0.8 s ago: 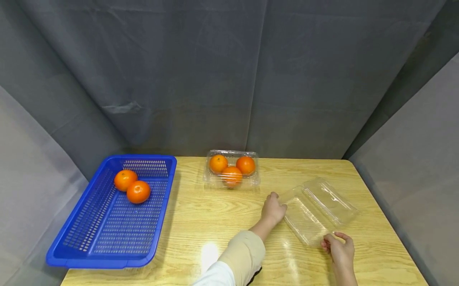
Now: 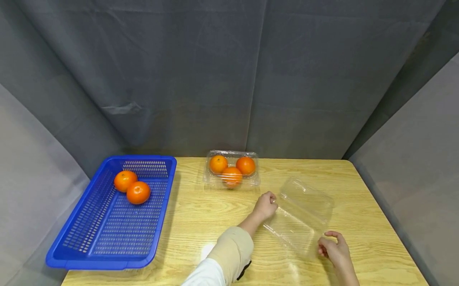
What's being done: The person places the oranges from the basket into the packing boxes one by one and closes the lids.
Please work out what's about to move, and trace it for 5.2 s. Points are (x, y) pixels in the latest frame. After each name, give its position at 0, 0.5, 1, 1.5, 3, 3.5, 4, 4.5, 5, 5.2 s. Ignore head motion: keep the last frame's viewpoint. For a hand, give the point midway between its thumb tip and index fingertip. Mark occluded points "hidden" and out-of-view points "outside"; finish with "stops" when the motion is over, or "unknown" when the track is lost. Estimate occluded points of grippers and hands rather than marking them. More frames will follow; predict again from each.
clear plastic clamshell box: (300, 216) (290, 220) (286, 222) (280, 224) (244, 213) (235, 209) stops
left hand: (281, 201) (276, 203) (273, 204) (265, 208) (229, 202) (221, 199) (218, 198) stops
right hand: (325, 234) (320, 236) (317, 240) (311, 242) (275, 224) (266, 221) (262, 220) stops

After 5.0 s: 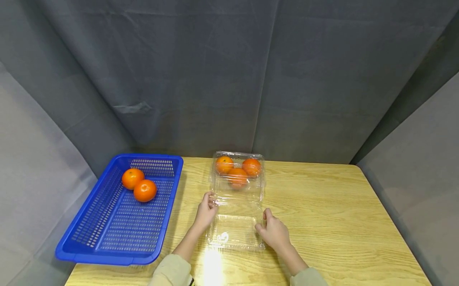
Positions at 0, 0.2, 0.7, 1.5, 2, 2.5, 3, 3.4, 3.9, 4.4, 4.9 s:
left hand: (223, 198) (221, 197) (217, 197) (184, 190) (164, 183) (153, 177) (149, 176) (148, 174) (156, 177) (160, 182) (161, 184)

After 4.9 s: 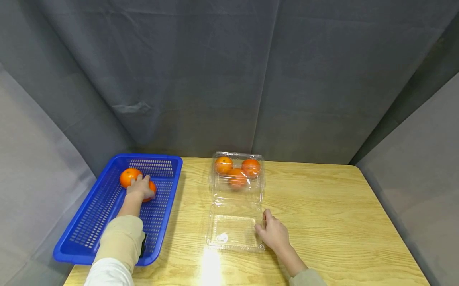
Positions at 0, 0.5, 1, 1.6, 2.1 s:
orange: (145, 191) (145, 191) (145, 190) (149, 182) (157, 172)
left hand: (160, 184) (160, 184) (160, 184) (163, 176) (171, 170)

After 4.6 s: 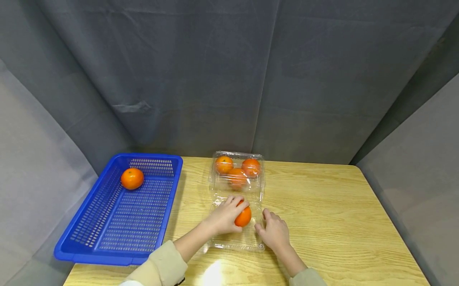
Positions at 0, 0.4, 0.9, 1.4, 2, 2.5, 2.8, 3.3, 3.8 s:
orange: (240, 214) (244, 219) stops
left hand: (252, 214) (255, 219) (256, 222) (256, 222) (256, 222) (255, 220) (251, 211) (232, 191) (208, 176)

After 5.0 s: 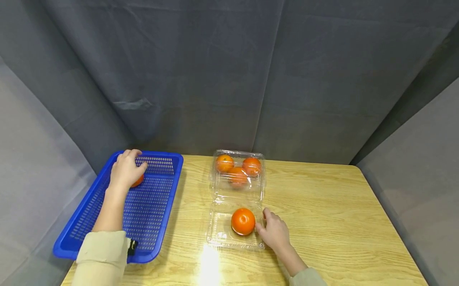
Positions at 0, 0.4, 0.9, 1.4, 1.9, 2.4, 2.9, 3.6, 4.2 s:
orange: (133, 176) (133, 176) (133, 176) (134, 175) (134, 176) (133, 179) (133, 181) (135, 183) (141, 181)

